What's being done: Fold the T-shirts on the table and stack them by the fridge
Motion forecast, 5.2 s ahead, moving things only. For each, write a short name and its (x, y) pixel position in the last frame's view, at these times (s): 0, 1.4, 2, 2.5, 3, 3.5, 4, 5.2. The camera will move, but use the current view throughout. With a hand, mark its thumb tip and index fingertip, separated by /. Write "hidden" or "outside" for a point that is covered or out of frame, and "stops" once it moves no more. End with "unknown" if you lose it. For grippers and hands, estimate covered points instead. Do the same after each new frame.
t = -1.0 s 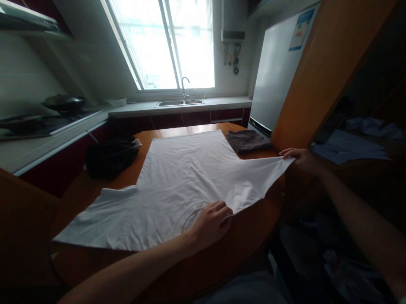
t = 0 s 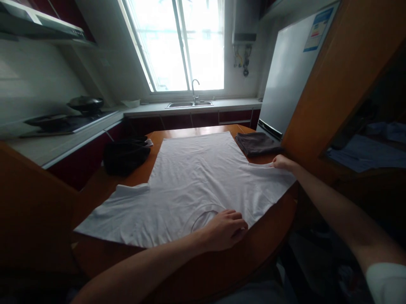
left hand: (246, 234)/(247, 235) (155, 250)/(163, 252) (188, 185)/(186, 175) (203, 164)/(203, 157) (191, 152)/(189, 147) (176, 143)/(171, 141) (176, 142)/(173, 140) (193, 177)/(192, 169)
right hand: (269, 164)/(273, 164) (252, 227)/(252, 234) (217, 180)/(219, 168) (202, 164)/(202, 157) (206, 149)/(207, 144) (219, 137)/(223, 134) (221, 137)/(224, 134) (230, 162)/(233, 156)

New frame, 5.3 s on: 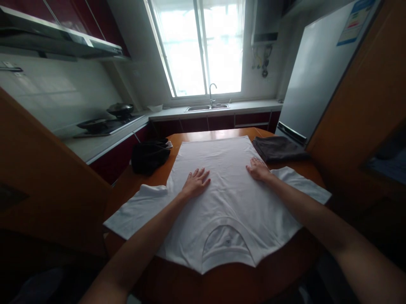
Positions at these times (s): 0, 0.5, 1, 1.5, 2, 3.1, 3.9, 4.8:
right hand: (248, 166)/(252, 159) (241, 155)/(246, 150) (241, 146)/(248, 142) (213, 180)/(210, 171) (222, 242)/(210, 225) (245, 272)/(231, 250) (237, 265)/(225, 247) (239, 264)/(226, 248)

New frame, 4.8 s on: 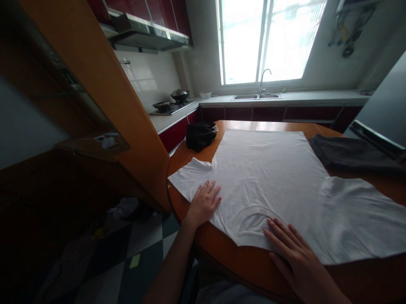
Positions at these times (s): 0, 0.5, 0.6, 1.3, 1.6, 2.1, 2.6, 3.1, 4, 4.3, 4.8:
left hand: (219, 199)/(220, 187) (219, 197)/(221, 187) (219, 197)/(221, 187) (193, 182)/(197, 177) (175, 178)/(171, 176) (175, 176)/(173, 177) (230, 170)/(227, 169) (212, 161)/(216, 160) (215, 164)/(216, 161) (216, 164)/(217, 162) (217, 183)/(224, 177)
right hand: (273, 251)/(262, 231) (242, 173)/(241, 163) (235, 166)/(236, 158) (231, 172)/(230, 166) (230, 172)/(230, 166) (231, 173)/(230, 167) (235, 157)/(228, 156) (230, 172)/(225, 161) (236, 168)/(230, 161) (239, 172)/(232, 168) (237, 170)/(236, 168)

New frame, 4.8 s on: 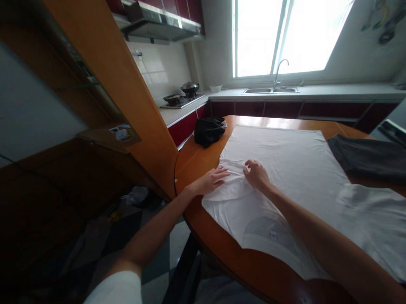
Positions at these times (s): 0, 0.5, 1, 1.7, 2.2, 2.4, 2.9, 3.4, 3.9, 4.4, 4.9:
left hand: (223, 182)/(232, 176) (220, 195)/(231, 185) (221, 189)/(230, 183) (217, 158)/(220, 159) (224, 158)/(225, 158) (224, 160)/(222, 161) (232, 165)/(235, 159) (235, 170)/(237, 159) (234, 169)/(236, 158) (225, 196)/(230, 182) (224, 177)/(226, 165)
right hand: (245, 169)/(245, 167) (244, 180)/(241, 174) (250, 182)/(247, 178) (237, 174)/(235, 166) (237, 175)/(235, 167) (237, 174)/(235, 168) (237, 175)/(235, 167) stops

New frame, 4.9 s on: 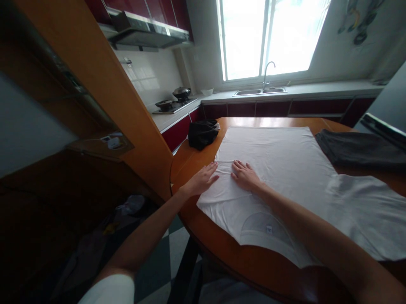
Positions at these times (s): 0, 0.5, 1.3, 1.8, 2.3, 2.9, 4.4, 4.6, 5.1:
left hand: (219, 178)/(221, 167) (224, 173)/(222, 164) (234, 173)/(233, 162) (228, 170)/(228, 161) (230, 170)/(230, 161) (232, 172)/(231, 163) (216, 206)/(221, 192) (213, 182)/(219, 172) (248, 180)/(246, 167)
right hand: (232, 174)/(231, 165) (232, 175)/(231, 165) (245, 163)/(244, 154) (234, 171)/(234, 163) (235, 170)/(234, 163) (235, 171)/(234, 163) (235, 170)/(234, 162) (235, 171)/(234, 163) (276, 164)/(272, 161)

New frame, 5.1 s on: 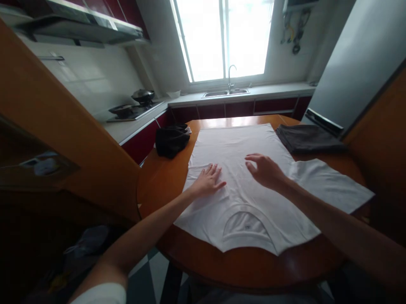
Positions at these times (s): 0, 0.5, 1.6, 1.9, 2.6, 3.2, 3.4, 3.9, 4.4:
white T-shirt: (241, 166) (233, 163) (242, 162) stops
left hand: (225, 183)/(222, 169) (223, 181)/(222, 169) (222, 179)/(221, 169) (223, 180)/(221, 168) (261, 196)/(268, 196) (262, 197)/(264, 197) (259, 183)/(263, 186) (262, 192)/(271, 188) (261, 197)/(269, 190)
right hand: (247, 163)/(244, 161) (355, 187)/(361, 184) (271, 187)/(263, 182) (285, 167)/(282, 164) (269, 161)/(267, 160) (275, 153)/(273, 151) (292, 144)/(290, 144) (284, 170)/(276, 164) (285, 174)/(289, 161)

